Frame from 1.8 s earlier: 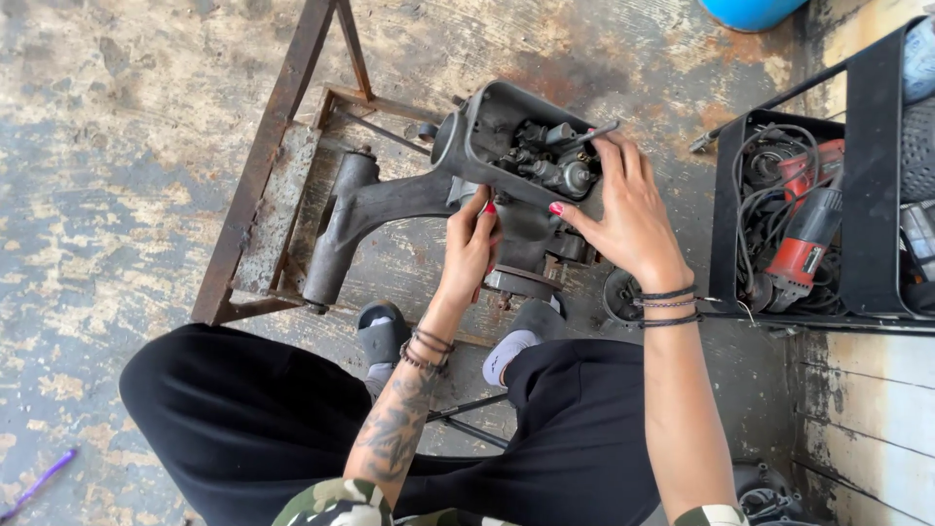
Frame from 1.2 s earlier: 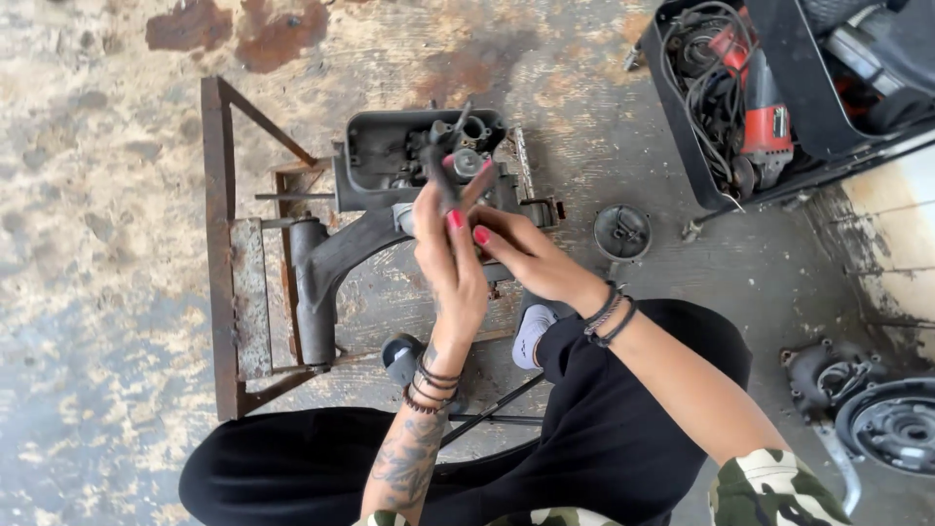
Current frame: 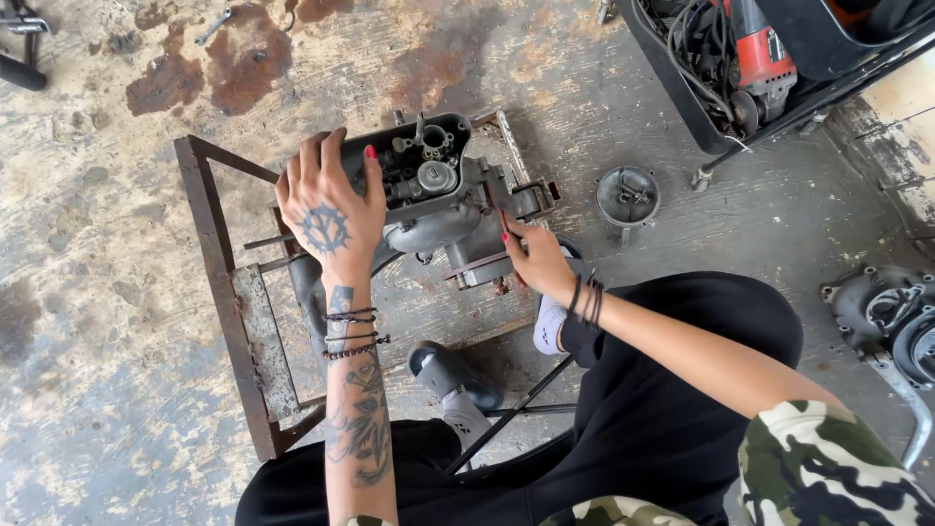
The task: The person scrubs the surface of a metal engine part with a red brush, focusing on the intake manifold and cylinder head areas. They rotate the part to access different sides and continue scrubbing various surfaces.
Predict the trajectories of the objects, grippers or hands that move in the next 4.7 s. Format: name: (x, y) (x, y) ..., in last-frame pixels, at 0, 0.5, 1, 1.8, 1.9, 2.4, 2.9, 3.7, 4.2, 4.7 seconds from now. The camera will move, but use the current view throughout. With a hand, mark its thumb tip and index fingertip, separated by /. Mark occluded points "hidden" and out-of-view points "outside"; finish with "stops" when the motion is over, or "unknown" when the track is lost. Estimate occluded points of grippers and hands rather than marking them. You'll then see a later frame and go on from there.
red-handled wire brush: (503, 226) (490, 217) (491, 198) (491, 201) (499, 207) (502, 189) (502, 177) (512, 184) (525, 172) (531, 227)
right hand: (506, 237)/(502, 222) (495, 217)/(477, 215) (494, 199)/(483, 208) (492, 203)/(476, 209) (502, 208)/(490, 216) (509, 193)/(493, 189) (515, 185)/(504, 172) (526, 186)/(519, 168) (522, 168)/(522, 172) (547, 222)/(541, 225)

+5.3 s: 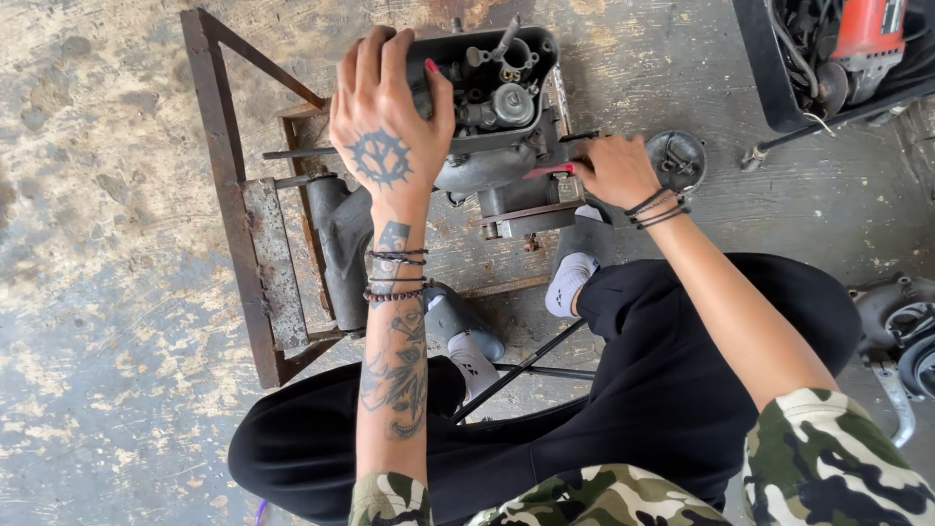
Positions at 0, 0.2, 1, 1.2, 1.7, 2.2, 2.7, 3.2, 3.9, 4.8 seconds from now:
red-handled wire brush: (565, 169) (549, 188) (565, 171) (570, 164) (546, 184) (543, 199) (575, 187) (589, 171) (575, 181) (593, 169)
grey metal engine with carburetor box: (475, 158) (471, 158) (452, 141) (453, 140) (451, 135) (452, 135) (457, 141) (466, 141) (480, 140) (490, 144)
right hand: (570, 162)/(572, 162) (555, 182)/(575, 186) (565, 174)/(583, 169) (573, 159)/(591, 162) (530, 180)/(575, 184) (551, 196)/(570, 193) (584, 181)/(608, 181) (600, 163)/(626, 166) (582, 177)/(603, 174) (602, 173)/(614, 194)

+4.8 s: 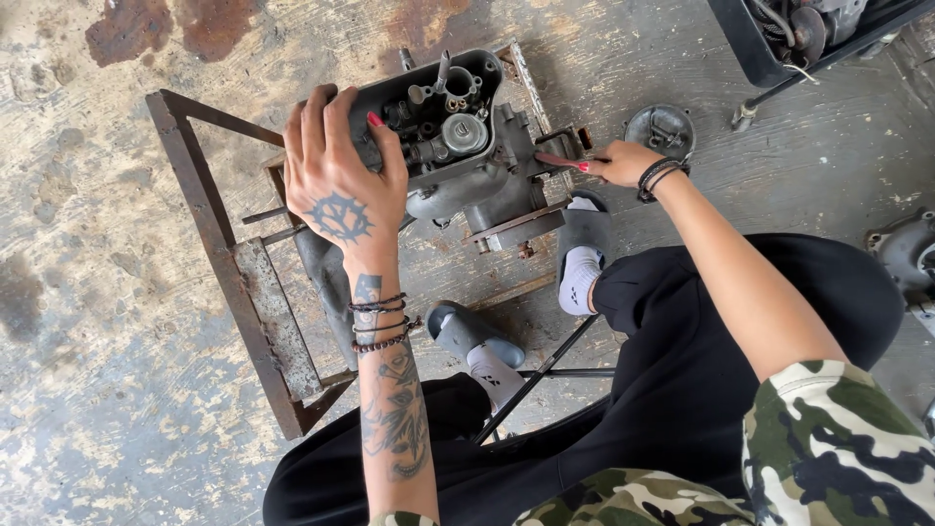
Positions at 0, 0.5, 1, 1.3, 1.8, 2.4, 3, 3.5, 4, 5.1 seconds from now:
red-handled wire brush: (573, 164) (573, 170) (565, 170) (578, 183) (573, 157) (542, 173) (518, 190) (528, 164) (508, 183) (522, 169)
grey metal engine with carburetor box: (444, 178) (440, 183) (436, 188) (435, 187) (435, 186) (436, 192) (429, 194) (429, 192) (432, 192) (437, 190)
right hand: (582, 166)/(599, 185) (580, 171)/(607, 190) (570, 173)/(584, 207) (576, 182)/(604, 207) (575, 158)/(609, 182) (554, 168)/(546, 167) (498, 194)/(521, 184) (537, 160)/(527, 147) (526, 159)/(520, 170) (515, 157)/(522, 181)

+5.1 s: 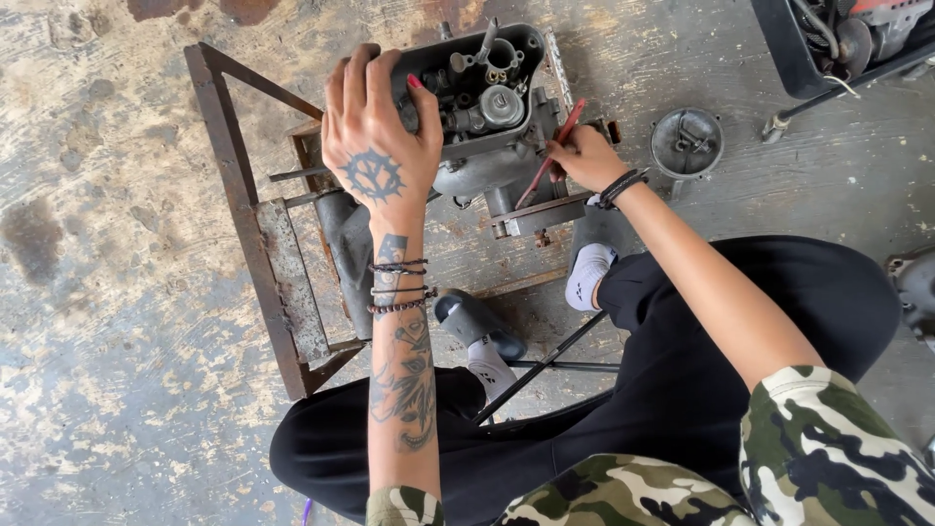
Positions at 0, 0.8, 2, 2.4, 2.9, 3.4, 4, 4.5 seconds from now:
red-handled wire brush: (551, 156) (565, 154) (593, 142) (581, 148) (557, 151) (593, 90) (596, 114) (559, 149)
left hand: (411, 82)/(399, 53) (411, 85)/(399, 56) (411, 86)/(400, 57) (411, 84)/(400, 54) (414, 83)/(398, 51) (409, 81)/(390, 49) (402, 85)/(386, 49) (418, 60)/(376, 44)
right hand: (545, 143)/(549, 168) (560, 146)/(562, 164) (585, 132)/(594, 152) (563, 146)/(585, 151) (550, 144)/(564, 176) (584, 78)/(578, 77) (699, 156)/(572, 109) (569, 157)/(566, 146)

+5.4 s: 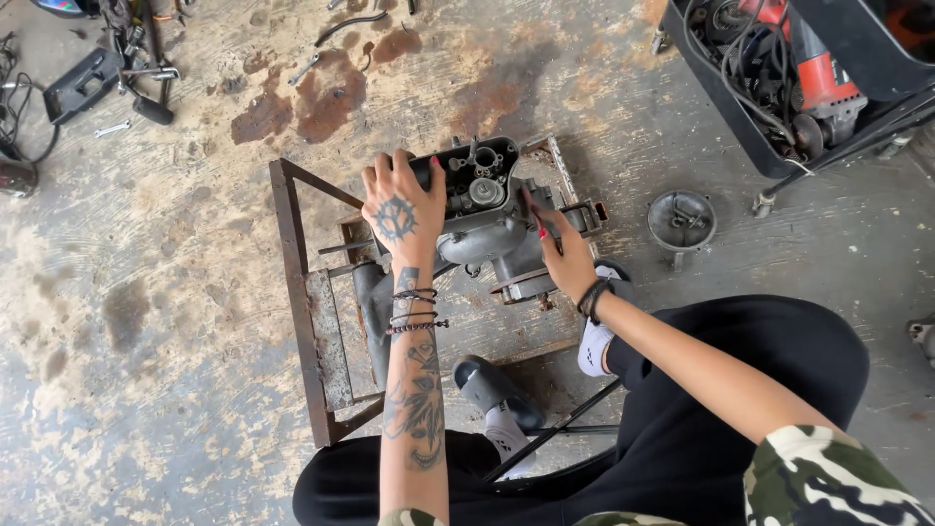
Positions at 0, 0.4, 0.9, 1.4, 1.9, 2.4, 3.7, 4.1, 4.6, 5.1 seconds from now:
right hand: (549, 231)/(532, 211) (552, 226)/(538, 213) (548, 239)/(533, 219) (548, 233)/(536, 213) (556, 235)/(546, 219) (555, 234)/(545, 216) (546, 248)/(526, 224) (548, 253)/(532, 229) (556, 240)/(543, 221) (551, 223)/(538, 220)

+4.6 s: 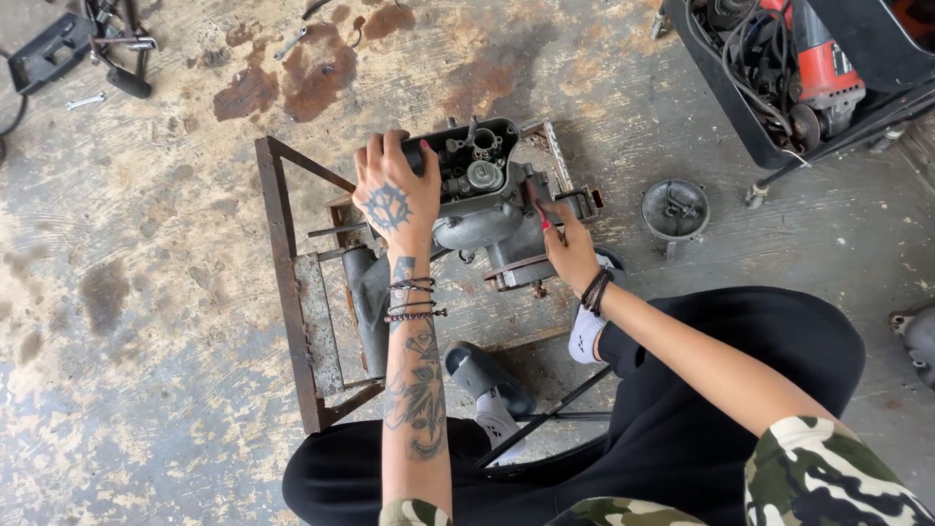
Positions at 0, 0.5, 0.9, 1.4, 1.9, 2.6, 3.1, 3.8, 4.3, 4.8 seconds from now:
red-handled wire brush: (544, 216) (539, 195) (555, 204) (542, 217) (511, 231) (516, 226) (511, 252) (517, 237) (513, 220) (530, 179)
grey metal engine with carburetor box: (466, 216) (464, 218) (463, 220) (462, 222) (450, 225) (447, 238) (454, 233) (453, 230) stops
left hand: (419, 146)/(404, 141) (419, 149)/(406, 142) (420, 149)/(405, 141) (419, 148)/(406, 143) (402, 153)/(396, 133) (401, 155)/(394, 138) (403, 153)/(397, 135) (404, 157)/(399, 136) (399, 155)/(390, 133) (394, 155)/(387, 136)
right hand: (553, 226)/(539, 207) (547, 208)/(534, 205) (555, 203)/(560, 212) (539, 219)/(544, 219) (533, 244)/(521, 222) (537, 232)/(530, 226) (528, 251)/(520, 248) (529, 240)/(528, 231) (532, 222)/(528, 217) (544, 194)/(543, 203)

